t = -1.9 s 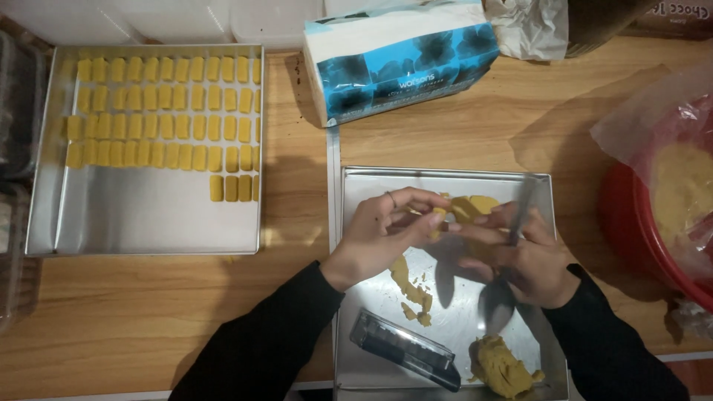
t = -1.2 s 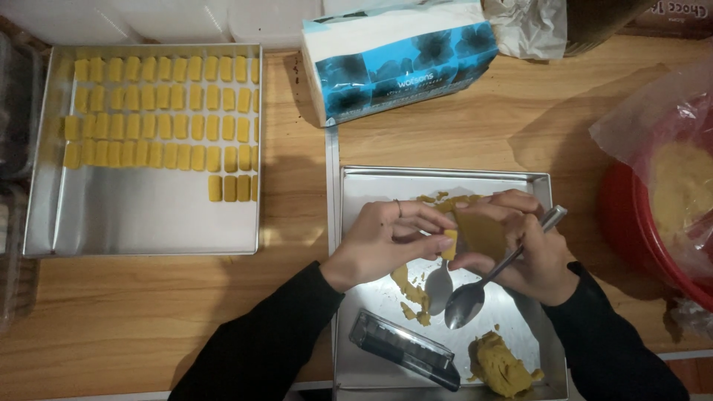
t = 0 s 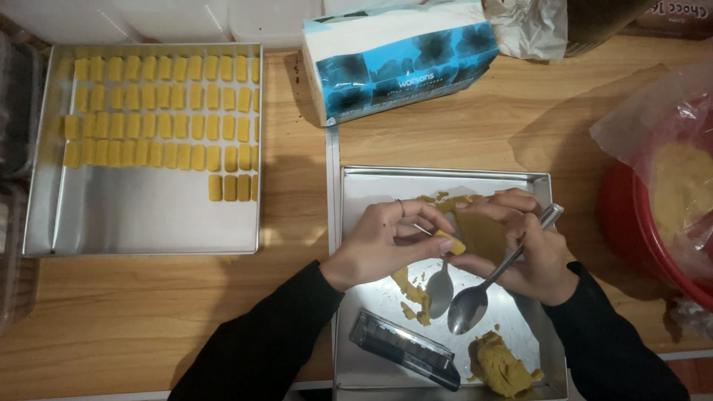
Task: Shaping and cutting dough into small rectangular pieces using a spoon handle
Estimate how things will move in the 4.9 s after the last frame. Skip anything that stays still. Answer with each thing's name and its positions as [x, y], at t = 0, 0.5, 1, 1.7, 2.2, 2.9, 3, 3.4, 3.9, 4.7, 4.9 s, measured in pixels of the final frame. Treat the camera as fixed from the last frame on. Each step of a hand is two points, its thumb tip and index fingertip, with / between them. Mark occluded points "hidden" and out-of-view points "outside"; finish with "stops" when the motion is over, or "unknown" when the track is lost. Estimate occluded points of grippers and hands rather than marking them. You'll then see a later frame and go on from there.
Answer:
metal spoon: [504, 266] [507, 271] [507, 273] [542, 300] [533, 296] [541, 299] [541, 299] [536, 298] [538, 298] [546, 298] [547, 298]
small rectangular yellow dough piece: [450, 242] [451, 242] [451, 244] [448, 238] [448, 237] [448, 234] [446, 234] [444, 230] stops
left hand: [449, 247]/[452, 231] [449, 245]/[451, 231] [450, 249]/[450, 228] [448, 248]/[452, 223] [447, 250]/[450, 215] [448, 244]/[454, 227] [447, 241]/[455, 223] [442, 240]/[447, 197] [444, 241]/[446, 190] [444, 237]/[435, 181] [443, 238]/[437, 182]
right hand: [447, 262]/[500, 253] [453, 259]/[506, 262] [458, 263]/[502, 269] [511, 248]/[514, 258] [496, 252]/[501, 262] [510, 246]/[503, 257] [511, 248]/[501, 258] [496, 250]/[494, 261] [483, 247]/[484, 255] [521, 248]/[508, 259] [525, 244]/[506, 257]

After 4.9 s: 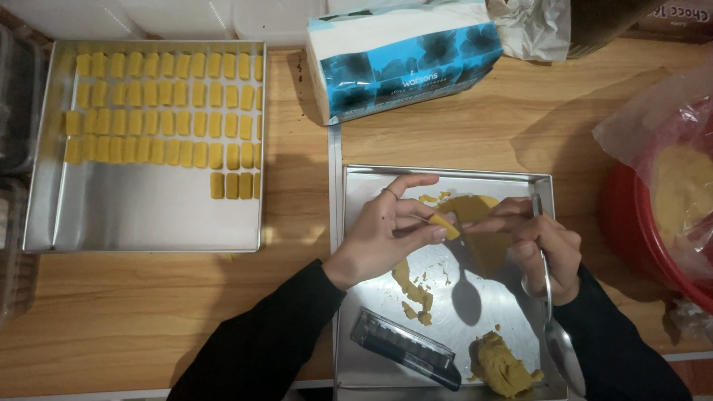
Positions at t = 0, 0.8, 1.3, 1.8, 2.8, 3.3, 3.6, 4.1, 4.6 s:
metal spoon: [549, 297] [551, 293] [551, 290] [548, 285] stops
small rectangular yellow dough piece: [444, 227] [440, 218] [282, 163] [185, 191] [198, 185] stops
left hand: [446, 237]/[439, 182] [431, 220]/[442, 184] [270, 162]/[275, 121] [179, 184]/[181, 168] [176, 182]/[179, 156] [187, 183]/[178, 161] [189, 184]/[180, 161] [197, 198]/[182, 160] [197, 202]/[184, 163]
right hand: [527, 244]/[508, 257] [529, 240]/[517, 243] [534, 234]/[514, 246] [525, 239]/[504, 244] [525, 237]/[503, 239] [526, 234]/[497, 232] [525, 236]/[506, 243] [526, 236]/[500, 239] [527, 233]/[492, 232]

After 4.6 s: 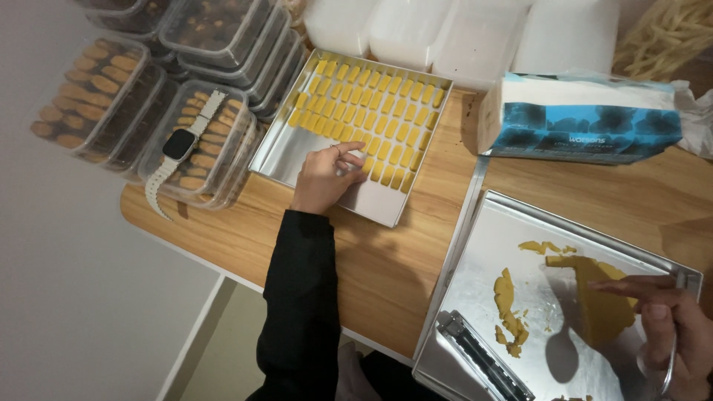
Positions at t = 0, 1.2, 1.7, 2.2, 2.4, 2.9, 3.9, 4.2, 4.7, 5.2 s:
metal spoon: [674, 356] outside outside [703, 259] [689, 258] [681, 257] [670, 257] [664, 260] [679, 253] [678, 250]
left hand: [362, 176]/[365, 147] [544, 252]/[553, 240] [541, 255]/[545, 244] [537, 256]/[540, 245] stops
right hand: [660, 301]/[617, 291] [645, 260]/[656, 263] [659, 252]/[639, 253] [640, 248]/[626, 254] [633, 247]/[619, 256] [627, 247]/[613, 254] [616, 245]/[605, 250] stops

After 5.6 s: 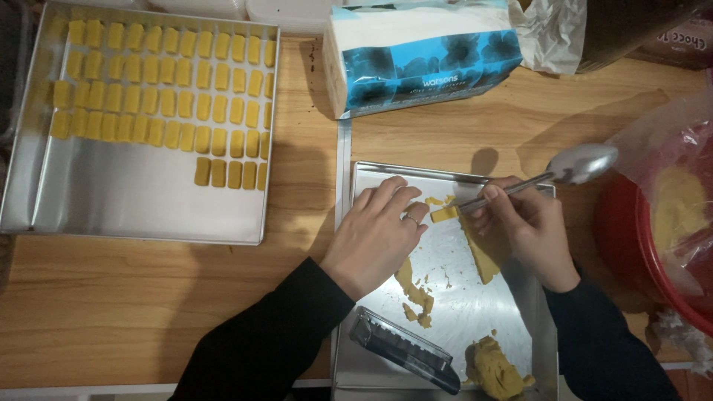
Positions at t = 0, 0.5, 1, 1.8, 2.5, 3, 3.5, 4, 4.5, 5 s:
metal spoon: [537, 180] [533, 181] [531, 183] [529, 185] [525, 187] [518, 198] [518, 201] [515, 210] [515, 220] [515, 221]
small rectangular yellow dough piece: [444, 214] [444, 214] [444, 214] [444, 214] [442, 214] [439, 223] [436, 223] [432, 221] stops
left hand: [423, 225]/[420, 210] [424, 225]/[421, 210] [419, 226]/[421, 210] [418, 229]/[420, 215] [420, 229]/[423, 214] [438, 239]/[437, 205] [433, 229]/[435, 214] [436, 231]/[439, 210] [441, 233]/[440, 212] [436, 235]/[445, 215]
right hand: [486, 189]/[474, 199] [483, 190]/[472, 198] [480, 192]/[467, 199] [482, 195]/[470, 198] [482, 191]/[462, 201] [484, 204]/[459, 208] [490, 207]/[470, 196] [495, 213]/[468, 203] [488, 220]/[462, 211] [487, 221]/[465, 215]

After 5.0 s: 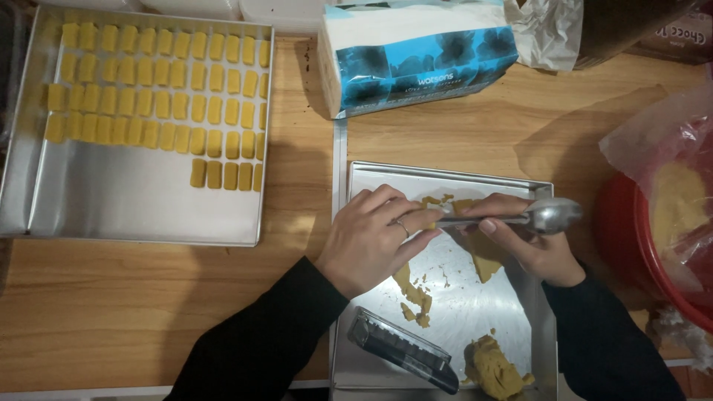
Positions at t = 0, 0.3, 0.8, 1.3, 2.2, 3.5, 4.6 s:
metal spoon: [511, 219] [513, 212] [503, 234] [501, 235] [510, 211] [505, 218] [497, 199]
small rectangular yellow dough piece: [426, 224] [427, 230] [434, 282] [432, 284] [422, 219] [413, 225] [436, 245]
left hand: [432, 234]/[440, 214] [444, 266]/[454, 208] [425, 314]/[462, 264] [428, 310]/[455, 280] [428, 229]/[432, 208] [433, 235]/[433, 217] [434, 279]/[457, 218]
right hand: [484, 220]/[462, 214] [494, 215]/[493, 208] [490, 249]/[490, 240] [489, 250]/[485, 241] [531, 212]/[498, 209] [518, 222]/[485, 217] [543, 166]/[530, 180]

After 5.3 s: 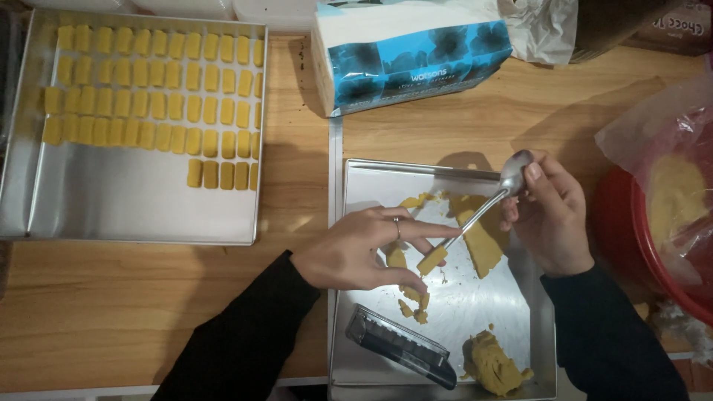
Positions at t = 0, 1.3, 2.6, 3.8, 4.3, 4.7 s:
metal spoon: [490, 205] [489, 183] [491, 192] [495, 208] [491, 219] [490, 217]
small rectangular yellow dough piece: [432, 261] [406, 204] [410, 208] [427, 240] [426, 261] [429, 253]
left hand: [427, 292]/[457, 232] [417, 214]/[420, 186] [425, 222]/[426, 190] [430, 263]/[449, 229] [424, 292]/[448, 251] [427, 278]/[453, 223]
right hand: [528, 171]/[514, 174] [539, 176]/[532, 171] [536, 180]/[525, 168] [538, 177]/[528, 174] [529, 182]/[517, 182] [534, 179]/[525, 179]

